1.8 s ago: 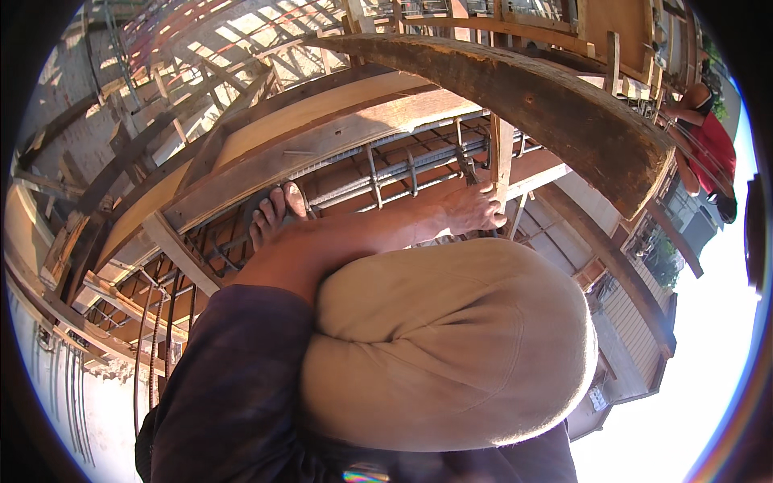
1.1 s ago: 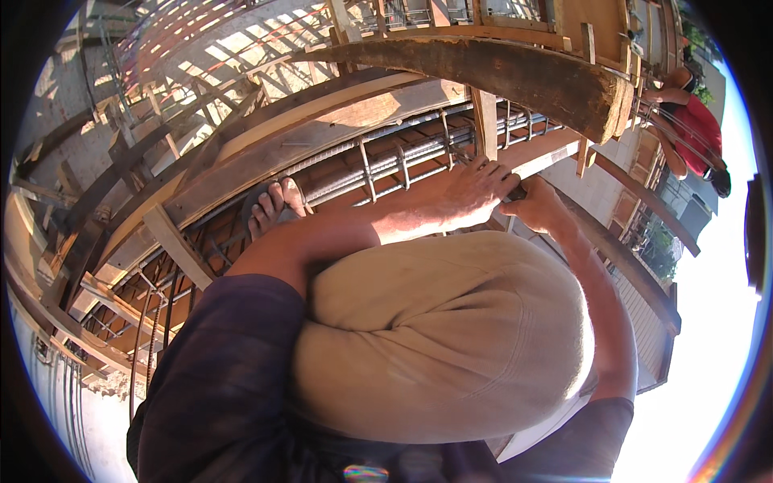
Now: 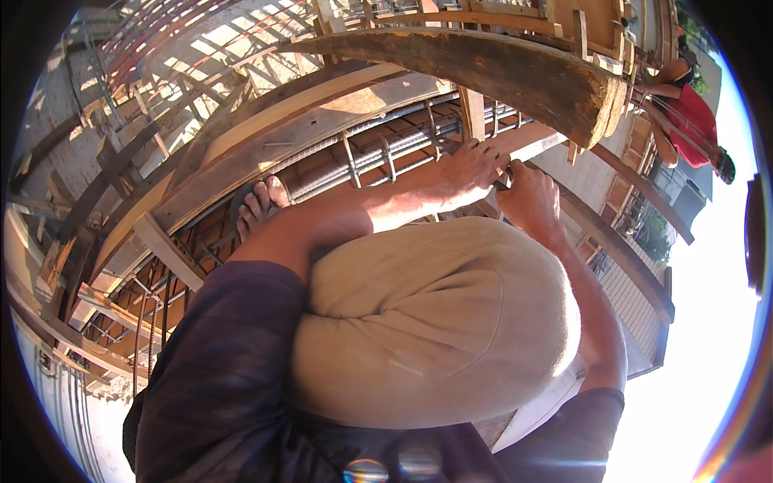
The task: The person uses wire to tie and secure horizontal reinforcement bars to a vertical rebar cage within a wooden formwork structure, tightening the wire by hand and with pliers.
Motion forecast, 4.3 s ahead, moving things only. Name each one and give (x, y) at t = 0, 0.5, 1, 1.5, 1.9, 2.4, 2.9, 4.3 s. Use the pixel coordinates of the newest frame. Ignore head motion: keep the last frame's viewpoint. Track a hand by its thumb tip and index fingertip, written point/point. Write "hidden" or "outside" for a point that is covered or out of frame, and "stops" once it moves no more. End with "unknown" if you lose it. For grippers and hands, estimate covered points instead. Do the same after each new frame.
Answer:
steel end-cutting pliers: (495, 179) (494, 184) (502, 156) (481, 190) (498, 170) (482, 184) (483, 192) (414, 227)
left hand: (486, 185)/(500, 161) (481, 193)/(489, 177) (500, 177)/(511, 144) (468, 178)/(478, 169) (480, 161)/(498, 142) (468, 179)/(480, 163) (446, 204)/(473, 187) (414, 143)/(417, 132)
right hand: (509, 190)/(514, 177) (495, 195)/(502, 198) (517, 166)/(515, 150) (486, 206)/(489, 206) (512, 179)/(514, 161) (483, 202)/(496, 185) (476, 193)/(474, 202) (400, 248)/(393, 240)

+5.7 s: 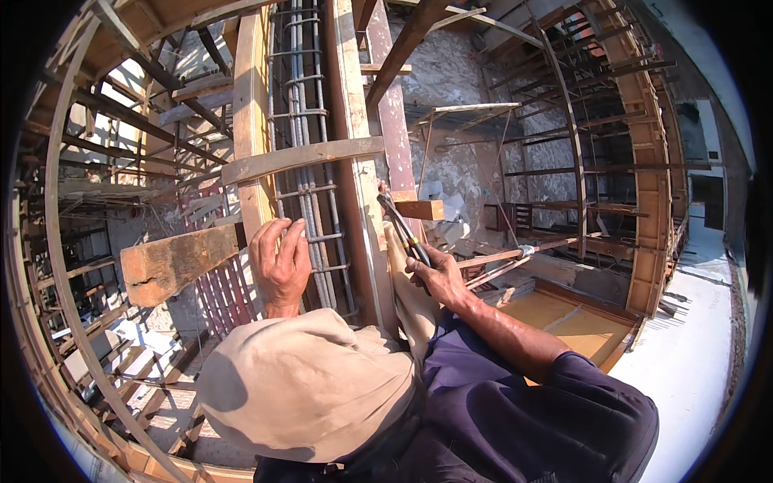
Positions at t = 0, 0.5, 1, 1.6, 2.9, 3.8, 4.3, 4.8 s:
steel end-cutting pliers: (403, 229) (425, 233) (424, 221) (594, 117) (316, 17) (298, 51) (297, 55) (300, 57)
left hand: (294, 236)/(296, 225) (192, 209)/(175, 191) (172, 202)/(150, 192) (157, 196)/(143, 184) (154, 219)/(145, 221) (149, 266)/(149, 274) stops
right hand: (406, 260)/(406, 256) (423, 252)/(419, 250) (425, 242)/(423, 245) (574, 115)/(569, 104) (324, 33)/(336, 29) (322, 56)/(326, 38) stops

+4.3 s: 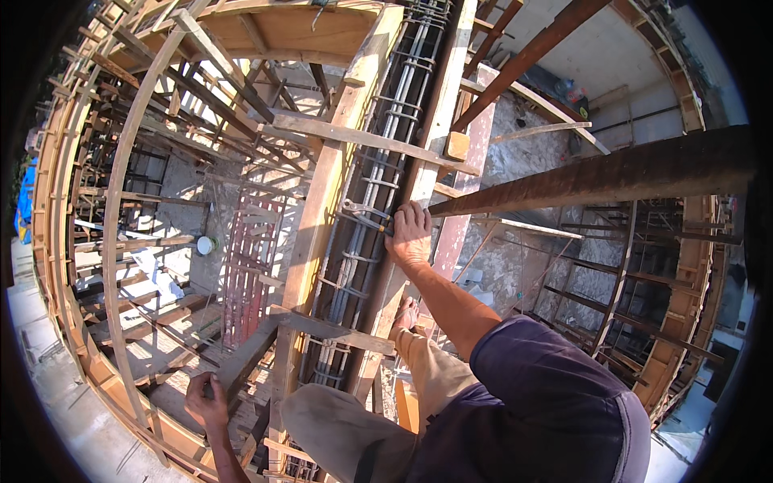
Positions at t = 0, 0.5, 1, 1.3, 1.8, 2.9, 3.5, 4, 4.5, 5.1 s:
left hand: (211, 377)/(209, 375) (210, 377)/(208, 375) (207, 378)/(205, 377) (204, 377)/(203, 377) (194, 382)/(193, 380) (217, 380)/(213, 377) (226, 387)/(219, 385) (225, 384)/(221, 383) (230, 385)/(221, 382) (223, 387)/(218, 382)

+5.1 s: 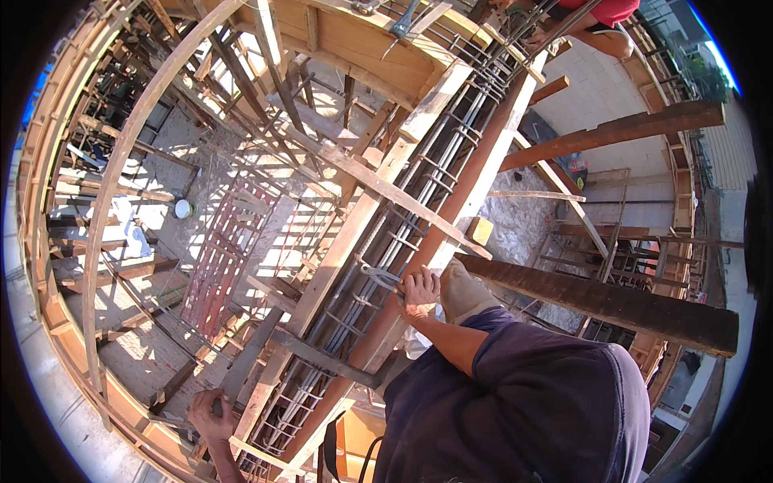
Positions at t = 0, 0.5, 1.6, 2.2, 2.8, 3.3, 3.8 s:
steel end-cutting pliers: (383, 279) (423, 163) (425, 149) (425, 153) (436, 146) (445, 150) (445, 150)
bundle of tie wire: (406, 18) (406, 18) (406, 18) (409, 19) (435, 17) (433, 28) (434, 30)
left hand: (223, 400)/(217, 393) (222, 378)/(186, 373) (377, 40)/(361, 32) (384, 39)/(375, 27) (414, 30)/(411, 31) (416, 45)/(411, 47) (416, 47)/(412, 48)
right hand: (398, 295)/(407, 282) (433, 190)/(444, 185) (442, 172)/(451, 164) (439, 176)/(445, 167) (440, 162)/(454, 149) (450, 76)/(450, 76) (428, 54)/(427, 57)

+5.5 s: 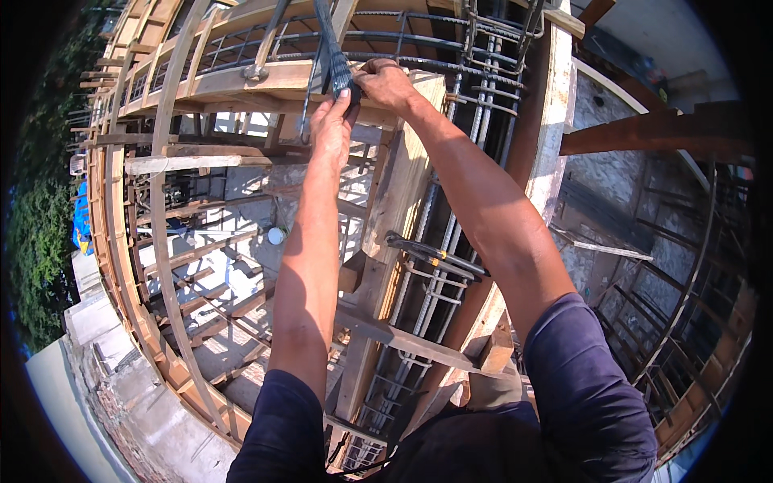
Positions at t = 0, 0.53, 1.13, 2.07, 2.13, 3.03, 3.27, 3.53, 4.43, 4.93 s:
bundle of tie wire: (332, 58) (334, 55) (340, 46) stops
thin piece of tie wire: hidden (369, 88) (438, 190) outside outside outside outside outside (388, 465) (394, 463)
left hand: (342, 93)/(346, 91) (353, 87)/(353, 90) (368, 83)/(359, 90) outside outside outside outside outside (388, 477)/(389, 467) (392, 475)/(395, 466)
right hand: (352, 77)/(360, 79) (372, 87)/(372, 95) (481, 254)/(490, 269) outside outside outside outside outside (385, 461)/(383, 445) (385, 452)/(390, 446)

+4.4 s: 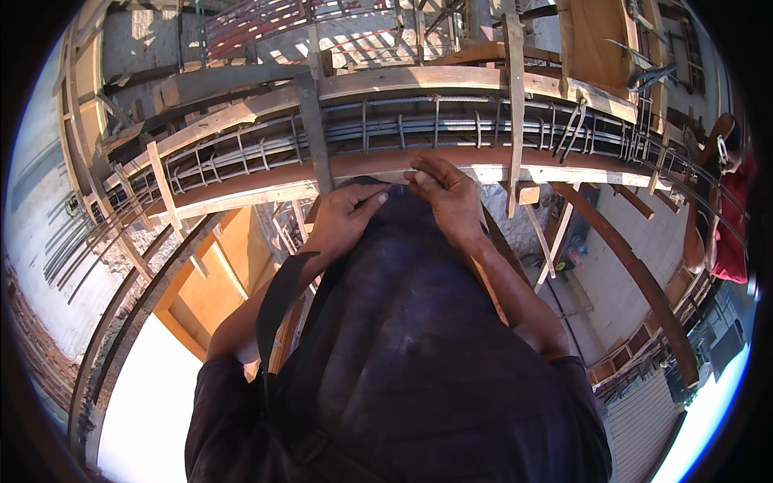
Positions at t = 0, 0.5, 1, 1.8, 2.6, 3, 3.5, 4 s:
thin piece of tie wire: (399, 184) (407, 187) (407, 186) (411, 146) (402, 139) (400, 140) (404, 138) (399, 144)
left hand: (383, 198)/(385, 188) (390, 200)/(391, 191) (380, 196)/(383, 191) (383, 150)/(387, 147) (388, 144)/(390, 140) stops
right hand: (420, 174)/(419, 156) (429, 166)/(421, 165) (415, 161)/(412, 155) (434, 129)/(432, 131) (411, 119)/(414, 132) (414, 121)/(417, 125) (414, 110)/(412, 115) (407, 137)/(403, 138)

